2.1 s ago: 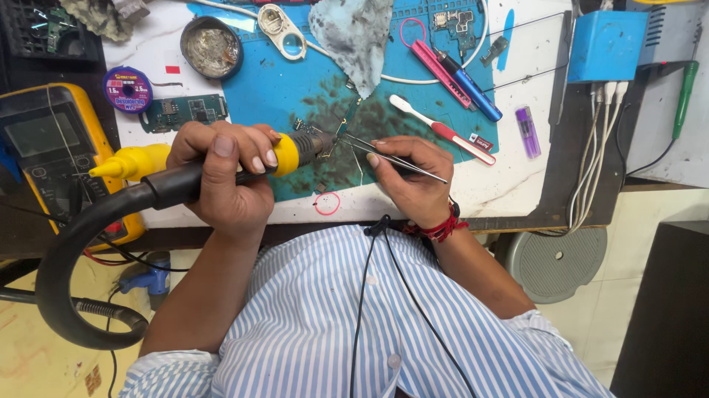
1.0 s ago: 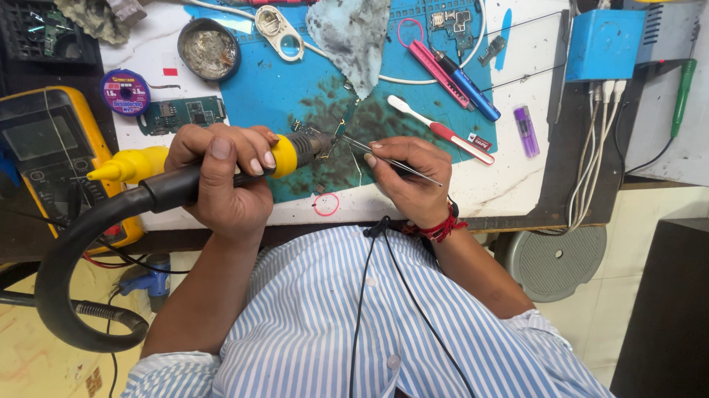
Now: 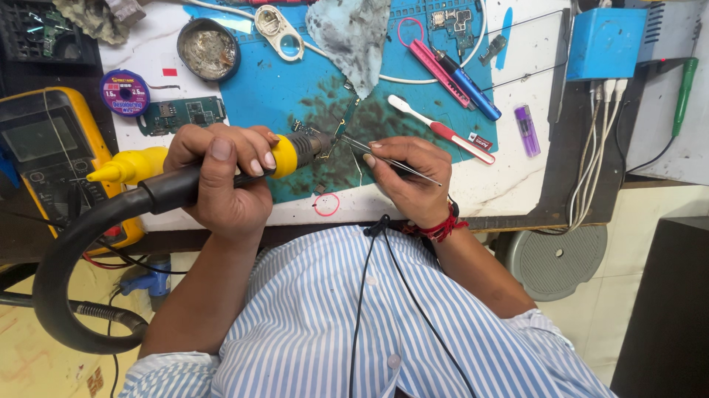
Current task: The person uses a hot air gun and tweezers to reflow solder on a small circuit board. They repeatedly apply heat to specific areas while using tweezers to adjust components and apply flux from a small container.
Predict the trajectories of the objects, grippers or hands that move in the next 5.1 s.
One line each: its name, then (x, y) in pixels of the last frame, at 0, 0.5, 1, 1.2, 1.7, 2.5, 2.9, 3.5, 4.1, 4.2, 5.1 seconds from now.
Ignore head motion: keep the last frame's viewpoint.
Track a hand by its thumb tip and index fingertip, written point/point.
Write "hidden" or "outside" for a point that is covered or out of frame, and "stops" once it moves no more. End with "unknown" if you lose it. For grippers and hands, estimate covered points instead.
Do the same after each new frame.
hot air gun with black and yellow handle: (237, 167) (239, 167) (239, 168) (238, 168) (237, 167) (237, 168) (230, 174) (214, 209) hidden hidden hidden
metal tweezers: (392, 161) (393, 162) (393, 162) (393, 162) (391, 161) (391, 161) (400, 155) (417, 155) stops
right hand: (373, 160)/(374, 149) (372, 161)/(375, 150) (373, 161)/(376, 150) (372, 161)/(375, 150) (372, 161)/(375, 150) (372, 161)/(374, 150) (382, 152)/(385, 141) (396, 151)/(401, 139) stops

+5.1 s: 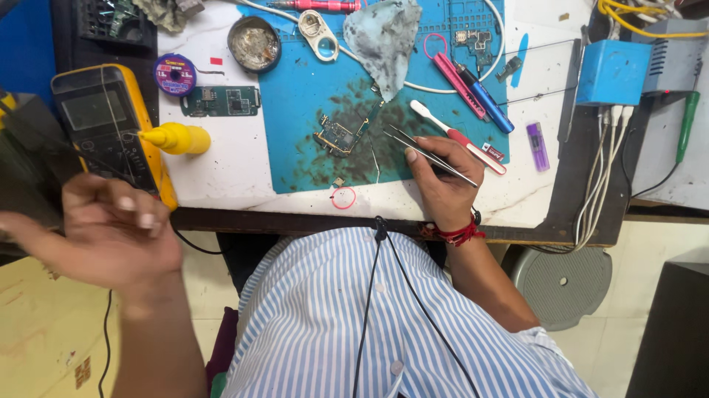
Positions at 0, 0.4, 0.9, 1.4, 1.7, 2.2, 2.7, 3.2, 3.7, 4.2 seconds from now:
metal tweezers: (432, 157) (431, 156) (432, 159) (432, 156) (427, 156) (431, 156) (386, 183) (383, 182) stops
yellow squeeze bottle: (177, 138) (177, 138) (345, 13) hidden hidden hidden hidden hidden hidden hidden
round flux tin: (254, 44) (254, 44) (254, 44) (254, 44) (254, 44) (280, 75) (324, 159) stops
left hand: (21, 228)/(106, 193) (208, 167)/(117, 158) (353, 35)/(333, 6) outside (283, 60)/(206, 2) (304, 97)/(261, 49) (345, 177)/(306, 138) stops
right hand: (411, 154)/(420, 141) (410, 154)/(419, 140) (411, 155)/(421, 144) (412, 154)/(420, 141) (408, 154)/(417, 140) (414, 153)/(422, 140) (367, 182)/(374, 172) (362, 181)/(369, 171) stops

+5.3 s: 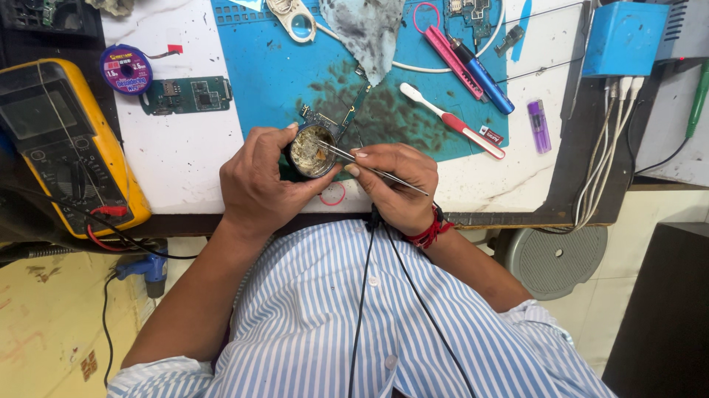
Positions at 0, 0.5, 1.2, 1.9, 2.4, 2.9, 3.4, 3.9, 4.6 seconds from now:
metal tweezers: (373, 168) (372, 169) (372, 168) (417, 147) (399, 157) (396, 159) stops
round flux tin: (312, 153) (313, 152) (314, 153) (256, 93) (218, 59) stops
left hand: (336, 167)/(289, 130) (337, 166)/(290, 131) (339, 166)/(292, 130) (285, 117)/(222, 64) (304, 135)/(267, 90) (336, 158)/(304, 104) (332, 155)/(306, 107) stops
right hand: (353, 171)/(358, 159) (355, 172)/(358, 160) (354, 171)/(356, 158) (402, 151)/(410, 134) (387, 157)/(390, 144) (385, 161)/(386, 148) stops

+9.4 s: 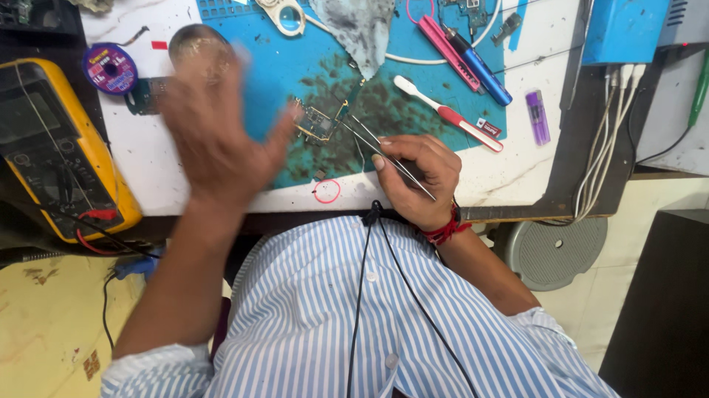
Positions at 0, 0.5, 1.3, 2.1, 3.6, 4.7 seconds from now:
left hand: (295, 106)/(230, 48) (211, 32)/outside (337, 151)/(324, 138) (351, 161)/(325, 132) stops
right hand: (381, 159)/(386, 148) (387, 161)/(394, 148) (379, 158)/(386, 140) (373, 150)/(379, 137) stops

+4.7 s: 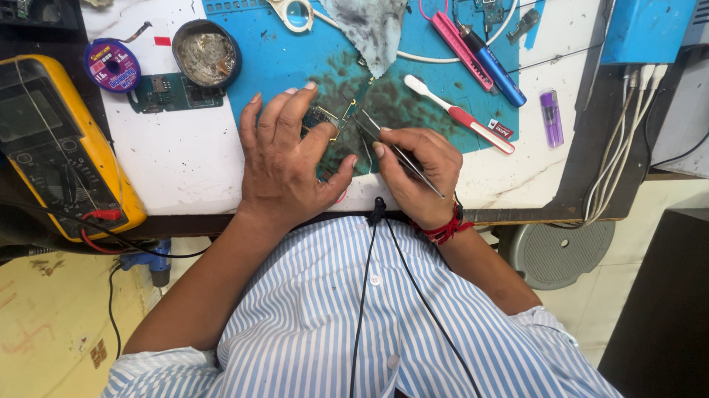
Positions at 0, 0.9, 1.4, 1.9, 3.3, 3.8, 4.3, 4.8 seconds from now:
metal tweezers: (400, 156) (396, 156) (396, 156) (395, 157) (402, 177) (435, 138) (420, 153) (419, 153)
right hand: (381, 147)/(386, 133) (376, 150)/(382, 135) (375, 152)/(381, 137) (375, 152)/(381, 137) (378, 172)/(387, 153) (415, 138)/(427, 116) (401, 145)/(407, 130) (401, 144)/(406, 131)

